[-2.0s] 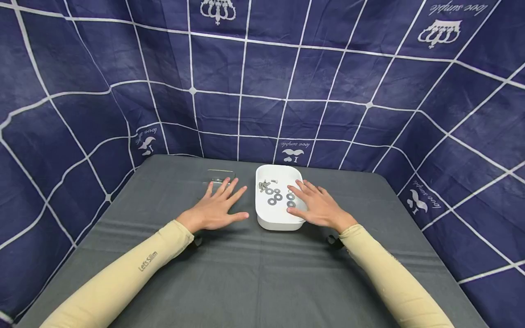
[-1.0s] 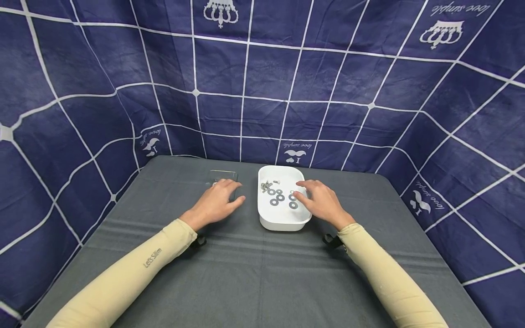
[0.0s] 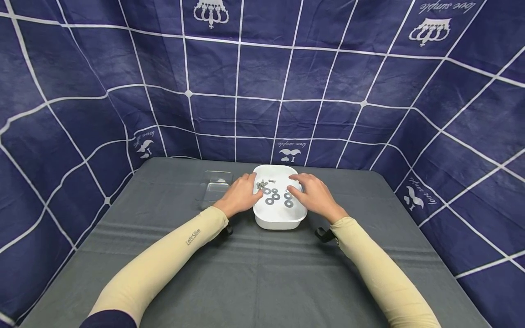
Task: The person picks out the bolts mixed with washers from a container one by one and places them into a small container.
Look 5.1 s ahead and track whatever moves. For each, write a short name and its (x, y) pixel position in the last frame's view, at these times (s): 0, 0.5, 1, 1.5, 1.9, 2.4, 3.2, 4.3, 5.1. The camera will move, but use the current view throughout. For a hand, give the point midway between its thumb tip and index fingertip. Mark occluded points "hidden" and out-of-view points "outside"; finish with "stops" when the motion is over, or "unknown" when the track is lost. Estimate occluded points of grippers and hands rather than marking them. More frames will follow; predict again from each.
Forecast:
right hand: (286, 183) (284, 180) (281, 175) (276, 170) (270, 170) (270, 170) (268, 177) (270, 183) (271, 184)

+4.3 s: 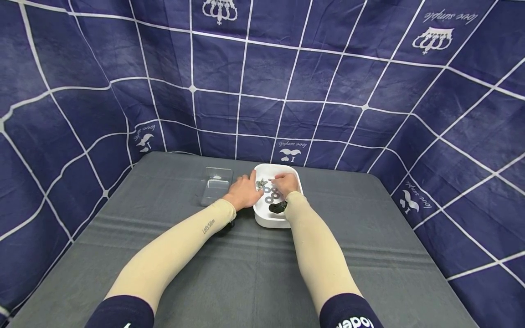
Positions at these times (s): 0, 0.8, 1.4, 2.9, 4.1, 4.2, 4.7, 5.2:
small silver bolt: (272, 180) (271, 180) (271, 180) (270, 176) (261, 165) (259, 165) (249, 164) (240, 164)
left hand: (254, 181) (255, 181) (255, 180) (255, 182) (232, 174) (227, 173) (205, 174) (201, 175)
right hand: (270, 181) (271, 182) (272, 183) (270, 179) (260, 169) (258, 168) (248, 167) (241, 165)

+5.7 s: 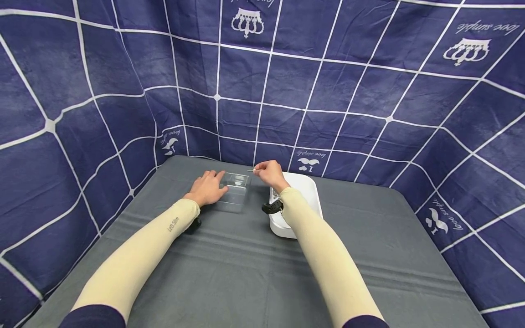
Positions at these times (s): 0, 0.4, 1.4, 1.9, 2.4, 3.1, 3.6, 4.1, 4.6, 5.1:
small silver bolt: (250, 169) (244, 172) (237, 179) (234, 178) (245, 191) stops
left hand: (221, 180) (222, 180) (222, 180) (222, 180) (222, 180) (223, 179) (222, 179) (223, 179) (223, 179) (234, 174)
right hand: (250, 172) (242, 174) (235, 179) (231, 179) (238, 179) (254, 179) (265, 182) (274, 183) (282, 182) (286, 183)

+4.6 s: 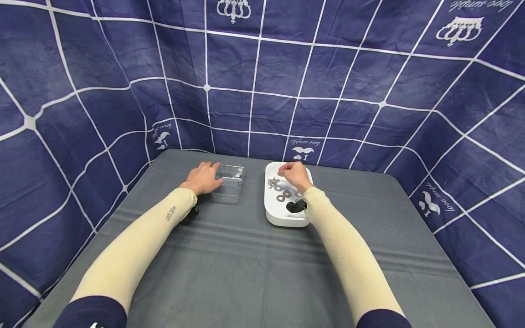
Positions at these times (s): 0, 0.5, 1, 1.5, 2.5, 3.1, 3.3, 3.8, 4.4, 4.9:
left hand: (216, 171) (227, 166) (245, 166) (260, 171) (267, 177) stops
right hand: (276, 173) (281, 173) (283, 175) (283, 175) (282, 177) (282, 179) (280, 180) (277, 181) stops

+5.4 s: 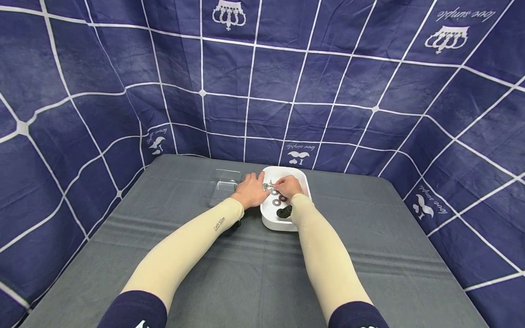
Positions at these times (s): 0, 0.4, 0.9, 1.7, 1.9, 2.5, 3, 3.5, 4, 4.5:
small silver bolt: (272, 185) (273, 185) (275, 185) (277, 181) (277, 179) (274, 174) (270, 170) (261, 167) (251, 166) (245, 167)
left hand: (262, 181) (262, 182) (262, 182) (263, 182) (263, 182) (261, 181) (254, 176) (241, 174) (226, 174) (212, 176)
right hand: (272, 189) (274, 190) (277, 190) (279, 185) (279, 183) (276, 177) (273, 172) (263, 169) (252, 170) (246, 169)

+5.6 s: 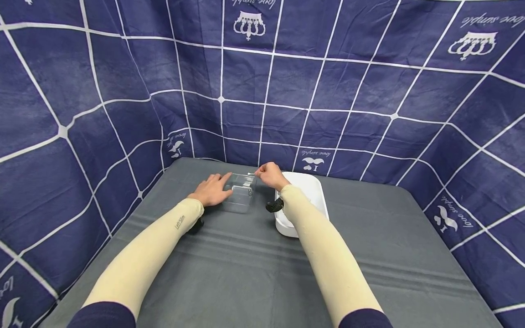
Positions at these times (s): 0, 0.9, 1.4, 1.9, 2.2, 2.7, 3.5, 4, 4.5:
small silver bolt: (251, 173) (245, 176) (244, 180) (242, 191) hidden hidden hidden hidden hidden
right hand: (253, 176) (245, 177) (244, 180) (243, 182) (245, 180) (256, 178) (273, 181) (282, 183) (288, 185)

